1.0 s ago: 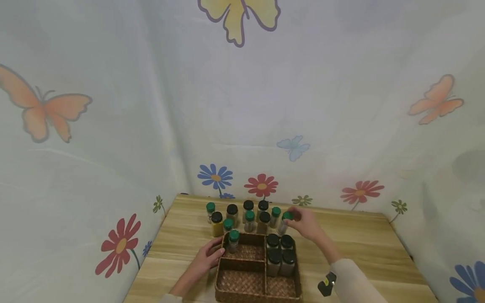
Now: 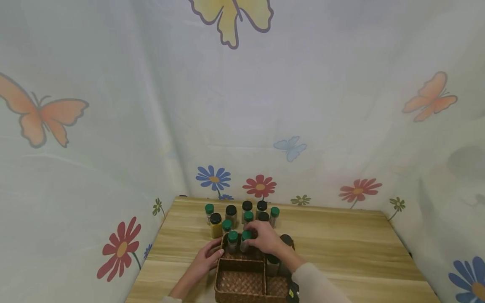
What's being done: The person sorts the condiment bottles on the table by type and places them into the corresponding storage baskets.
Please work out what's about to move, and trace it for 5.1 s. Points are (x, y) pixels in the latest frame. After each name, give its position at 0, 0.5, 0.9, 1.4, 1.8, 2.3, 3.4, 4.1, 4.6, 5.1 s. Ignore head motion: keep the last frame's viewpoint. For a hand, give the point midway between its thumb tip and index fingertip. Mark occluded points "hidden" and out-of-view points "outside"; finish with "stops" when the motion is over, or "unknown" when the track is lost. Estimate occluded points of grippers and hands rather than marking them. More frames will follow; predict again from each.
small green-capped spice bottle: (274, 216) (274, 216) (274, 216) (274, 216) (277, 218) (281, 213) (256, 242) stops
right hand: (240, 233) (241, 230) (262, 206) (268, 209) (271, 214) (276, 210) (249, 237) (252, 234) (269, 226) (284, 233)

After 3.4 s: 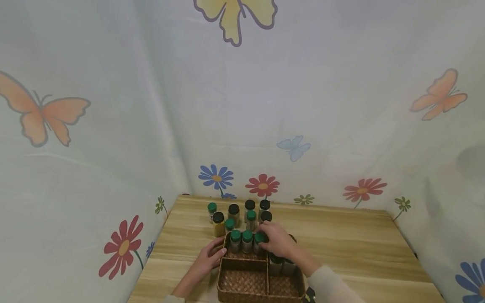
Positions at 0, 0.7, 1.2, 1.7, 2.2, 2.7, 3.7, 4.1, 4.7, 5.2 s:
small green-capped bottle with white label: (212, 210) (212, 210) (212, 210) (212, 210) (212, 210) (212, 210) (212, 210) (212, 210) (200, 214) (226, 232)
left hand: (221, 240) (221, 240) (221, 240) (222, 240) (217, 234) (206, 217) (207, 205) (210, 203) (199, 204) (224, 222)
right hand: (252, 236) (255, 234) (272, 226) (287, 234) (293, 237) (294, 241) (292, 249) stops

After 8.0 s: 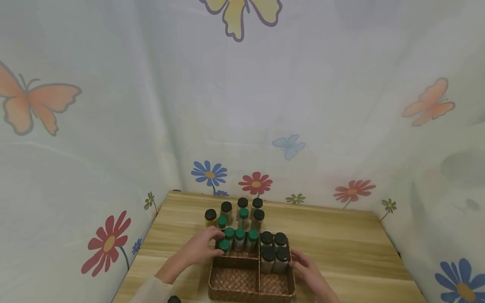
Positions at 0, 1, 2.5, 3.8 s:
black-lidded jar of yellow spice: (211, 219) (210, 219) (209, 225) (219, 272)
left hand: (221, 241) (209, 212) (209, 217) (220, 267)

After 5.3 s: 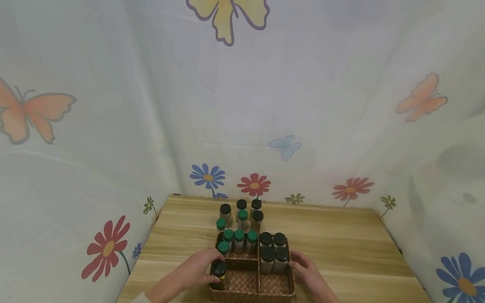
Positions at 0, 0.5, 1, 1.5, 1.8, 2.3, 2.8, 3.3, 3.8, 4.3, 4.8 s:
small green-capped labelled spice bottle: (221, 225) (221, 225) (221, 225) (221, 225) (221, 224) (220, 224) (213, 214) (234, 226) (239, 244) (238, 248) (236, 249)
left hand: (220, 268) (220, 268) (215, 246) (217, 221) (219, 221) (219, 221) (212, 208) (231, 220) (237, 237) (235, 244) (235, 246)

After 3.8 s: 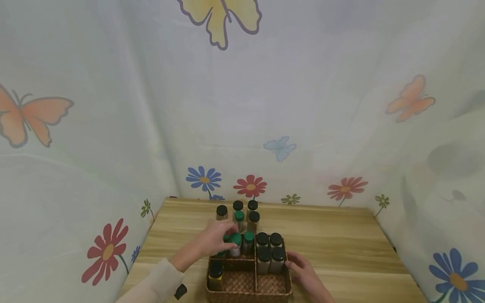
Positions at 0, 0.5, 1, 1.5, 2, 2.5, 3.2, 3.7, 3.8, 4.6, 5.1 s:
black-lidded jar of tan spice: (222, 213) (222, 213) (222, 213) (222, 213) (222, 213) (222, 213) (222, 217) (220, 219) (220, 219) (227, 212) (235, 230)
left hand: (234, 238) (232, 245) (232, 247) (232, 248) (231, 235) (223, 211) (221, 209) (219, 213) (219, 212) (226, 206) (235, 225)

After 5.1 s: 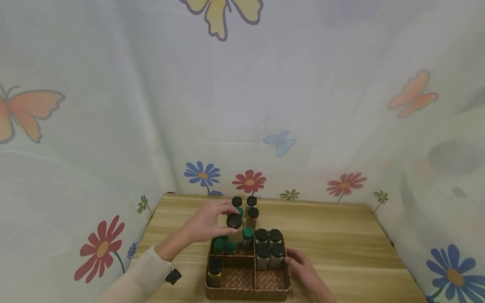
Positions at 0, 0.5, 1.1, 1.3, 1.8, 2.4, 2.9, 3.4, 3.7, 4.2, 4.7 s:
black-lidded jar of tan spice: (235, 227) (238, 252) (236, 269) (232, 272) stops
left hand: (234, 222) (238, 245) (235, 262) (233, 265) (230, 267) (230, 267) (230, 268) (234, 267) (238, 232) (240, 208) (238, 209)

